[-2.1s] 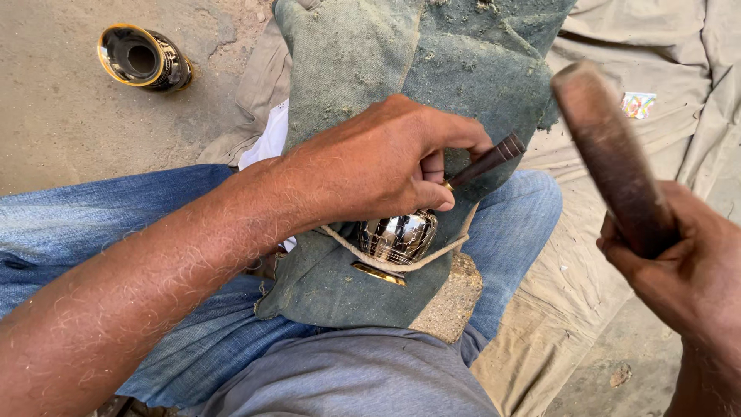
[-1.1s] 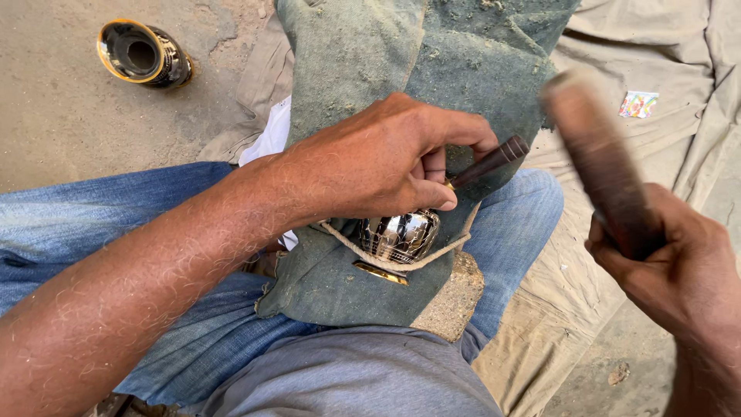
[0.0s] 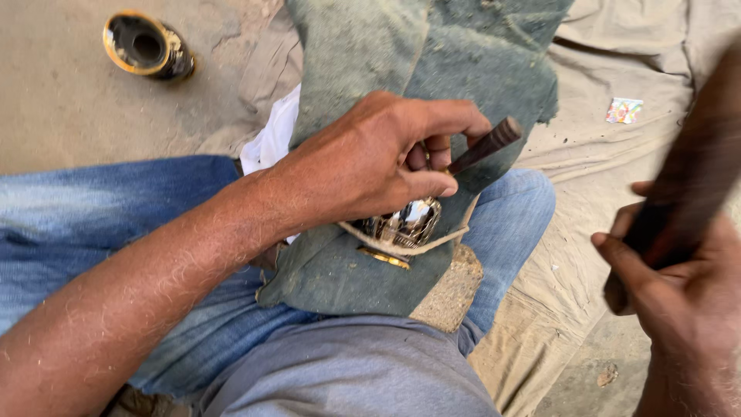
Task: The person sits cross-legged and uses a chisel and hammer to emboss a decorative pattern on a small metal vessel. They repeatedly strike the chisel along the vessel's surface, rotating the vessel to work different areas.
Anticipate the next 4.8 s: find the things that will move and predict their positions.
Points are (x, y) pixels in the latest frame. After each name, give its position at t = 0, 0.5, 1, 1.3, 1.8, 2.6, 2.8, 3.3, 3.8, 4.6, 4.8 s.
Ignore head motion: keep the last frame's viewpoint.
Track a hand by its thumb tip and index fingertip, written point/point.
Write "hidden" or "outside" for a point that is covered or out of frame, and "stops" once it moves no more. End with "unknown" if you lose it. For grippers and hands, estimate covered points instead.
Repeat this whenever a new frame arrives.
dark metal chisel: (476, 153) (481, 173) (460, 193) (451, 196) stops
flat wooden mallet stick: (689, 185) (674, 240) (652, 268) (641, 215) (567, 193) (561, 181) (611, 182) (578, 186) (577, 188) (657, 155) (624, 160)
left hand: (448, 190)/(484, 141) (454, 200)/(494, 157) (443, 229)/(465, 179) (433, 228)/(453, 174) (433, 226)/(451, 170) (434, 228)/(451, 177) (434, 227)/(454, 175) stops
right hand: (597, 237)/(638, 194) (607, 230)/(664, 196) (632, 258)/(668, 227) (566, 265)/(603, 212) (590, 237)/(596, 219) (589, 243)/(603, 216) (597, 242)/(611, 204) (580, 238)/(602, 231) (596, 236)/(617, 215) (611, 245)/(614, 214) (617, 233)/(624, 216)

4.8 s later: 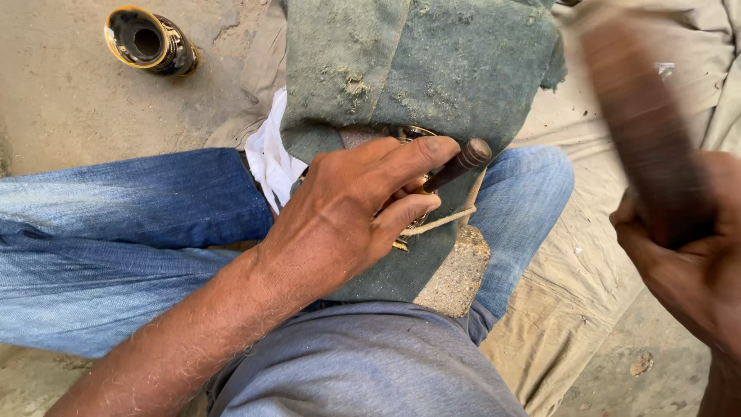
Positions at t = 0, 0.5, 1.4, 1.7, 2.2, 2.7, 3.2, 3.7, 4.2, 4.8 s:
dark metal chisel: (450, 170) (454, 173) (451, 190) (431, 151) (424, 147) (430, 148) (436, 150) (440, 155) (444, 159) (450, 142)
flat wooden mallet stick: (648, 130) (668, 126) (618, 175) (719, 195) (711, 76) (649, 86) (570, 71) (511, 103) (571, 106) (703, 209)
left hand: (435, 207)/(452, 147) (436, 206)/(453, 144) (434, 214)/(460, 156) (432, 193)/(432, 136) (424, 187)/(421, 121) (428, 194)/(430, 125) (431, 196)/(434, 129) (432, 196)/(438, 130) (433, 199)/(444, 136) (440, 185)/(452, 131)
right hand: (641, 210)/(649, 192) (620, 215)/(640, 184) (627, 231)/(657, 199) (647, 207)/(688, 190) (648, 156)/(659, 154) (636, 186)/(642, 176) (591, 144)/(607, 98) (585, 155)/(590, 138) (609, 191)/(631, 145) (644, 204)/(664, 198)

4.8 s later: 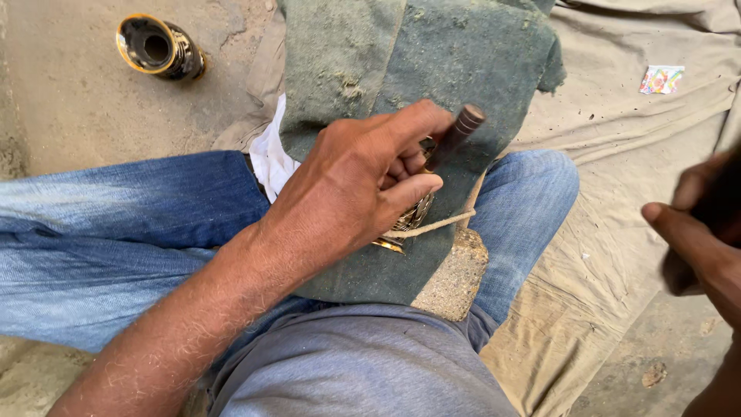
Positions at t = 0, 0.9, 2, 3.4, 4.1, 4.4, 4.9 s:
dark metal chisel: (448, 144) (457, 150) (459, 152) (460, 136) (456, 138) (457, 143) (463, 144)
flat wooden mallet stick: (712, 214) (686, 124) (626, 141) (694, 222) (603, 159) (649, 111) (590, 145)
left hand: (438, 186)/(450, 133) (435, 188)/(458, 135) (438, 190)/(459, 141) (442, 181)/(464, 123) (435, 182)/(456, 118) (441, 182)/(459, 128) (443, 183)/(463, 126)
right hand: (650, 208)/(671, 203) (618, 213)/(632, 219) (628, 227)/(640, 188) (672, 185)/(683, 177) (603, 204)/(626, 177) (603, 210)/(633, 136) (593, 210)/(599, 170)

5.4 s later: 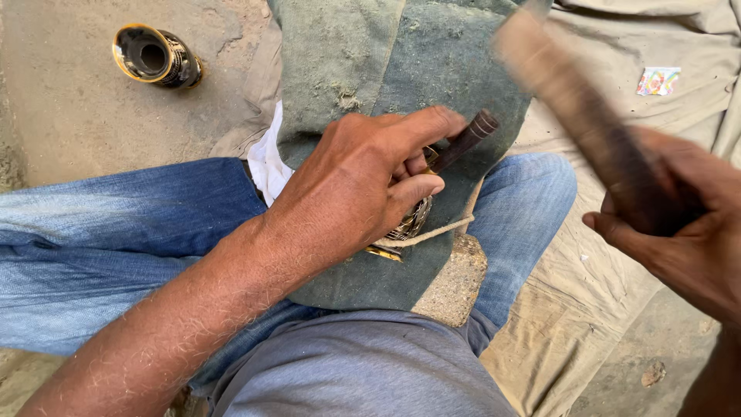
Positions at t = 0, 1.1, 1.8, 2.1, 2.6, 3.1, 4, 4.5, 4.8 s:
dark metal chisel: (457, 147) (461, 146) (465, 142) (466, 149) (462, 147) (457, 135) (479, 150) stops
flat wooden mallet stick: (599, 127) (616, 152) (723, 193) (621, 158) (684, 117) (666, 114) (650, 195) (593, 171) (597, 160)
left hand: (442, 187)/(462, 129) (442, 184)/(462, 133) (448, 184)/(468, 130) (449, 190)/(465, 136) (448, 189)/(467, 135) (440, 176)/(453, 132) (448, 178)/(482, 131) (447, 180)/(474, 136) (450, 184)/(480, 142)
right hand: (596, 219)/(622, 144) (624, 224)/(644, 211) (637, 214)/(654, 187) (629, 224)/(641, 179) (629, 227)/(641, 167) (643, 212)/(652, 183) (573, 231)/(616, 182) (563, 243)/(569, 218) (577, 236)/(587, 208)

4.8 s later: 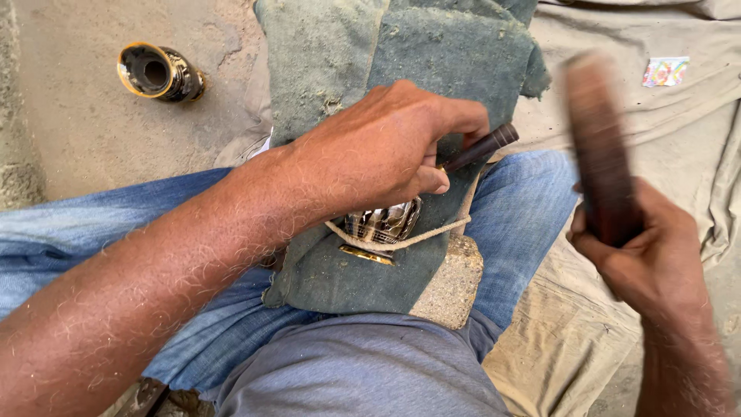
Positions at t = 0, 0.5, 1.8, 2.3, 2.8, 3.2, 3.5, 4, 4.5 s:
dark metal chisel: (474, 152) (477, 150) (488, 151) (472, 147) (478, 155) (482, 157) (482, 163) (510, 144) (417, 184)
flat wooden mallet stick: (602, 156) (585, 166) (686, 214) (652, 149) (565, 177) (637, 172) (599, 190) (640, 234) (653, 243)
left hand: (445, 186)/(474, 142) (447, 181)/(470, 144) (451, 183)/(478, 142) (443, 178)/(469, 135) (438, 177)/(463, 148) (446, 186)/(480, 147) (447, 187)/(486, 148) (466, 187)/(495, 140) (413, 215)/(411, 166)
right hand: (583, 235)/(593, 206) (580, 242)/(585, 201) (601, 220)/(646, 182) (571, 233)/(589, 196) (559, 245)/(570, 218) (555, 241)/(568, 215) (551, 246)/(567, 217) (561, 247)/(593, 227) (583, 271)/(641, 214)

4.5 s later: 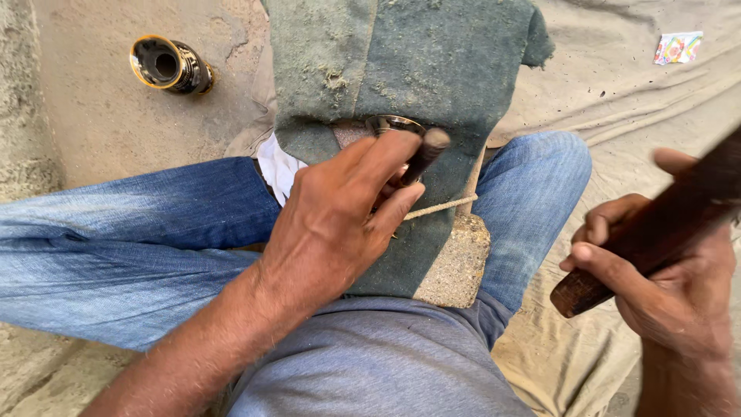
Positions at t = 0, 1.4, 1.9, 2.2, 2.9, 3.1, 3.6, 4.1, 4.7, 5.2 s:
dark metal chisel: (420, 162) (407, 166) (404, 158) (403, 161) (404, 159) (402, 159) (411, 167) (385, 118) (436, 107) (451, 120)
flat wooden mallet stick: (666, 218) (528, 156) (562, 132) (653, 119) outside (585, 119) (568, 175) (621, 210) (696, 182) (652, 99)
left hand: (417, 194)/(413, 144) (407, 188)/(398, 144) (406, 188)/(398, 140) (405, 188)/(397, 141) (407, 184)/(399, 136) (404, 189)/(397, 143) (408, 192)/(410, 157) (392, 161)/(390, 111) (430, 155)/(439, 104) (443, 162)/(459, 99)
right hand: (594, 251)/(653, 189) (591, 201)/(596, 132) (602, 212)/(607, 159) (604, 211)/(616, 160) (613, 214)/(636, 151) (605, 204)/(638, 154) (609, 238)/(625, 168) (570, 244)/(585, 205) (607, 209)/(640, 187) (645, 181)/(667, 156)

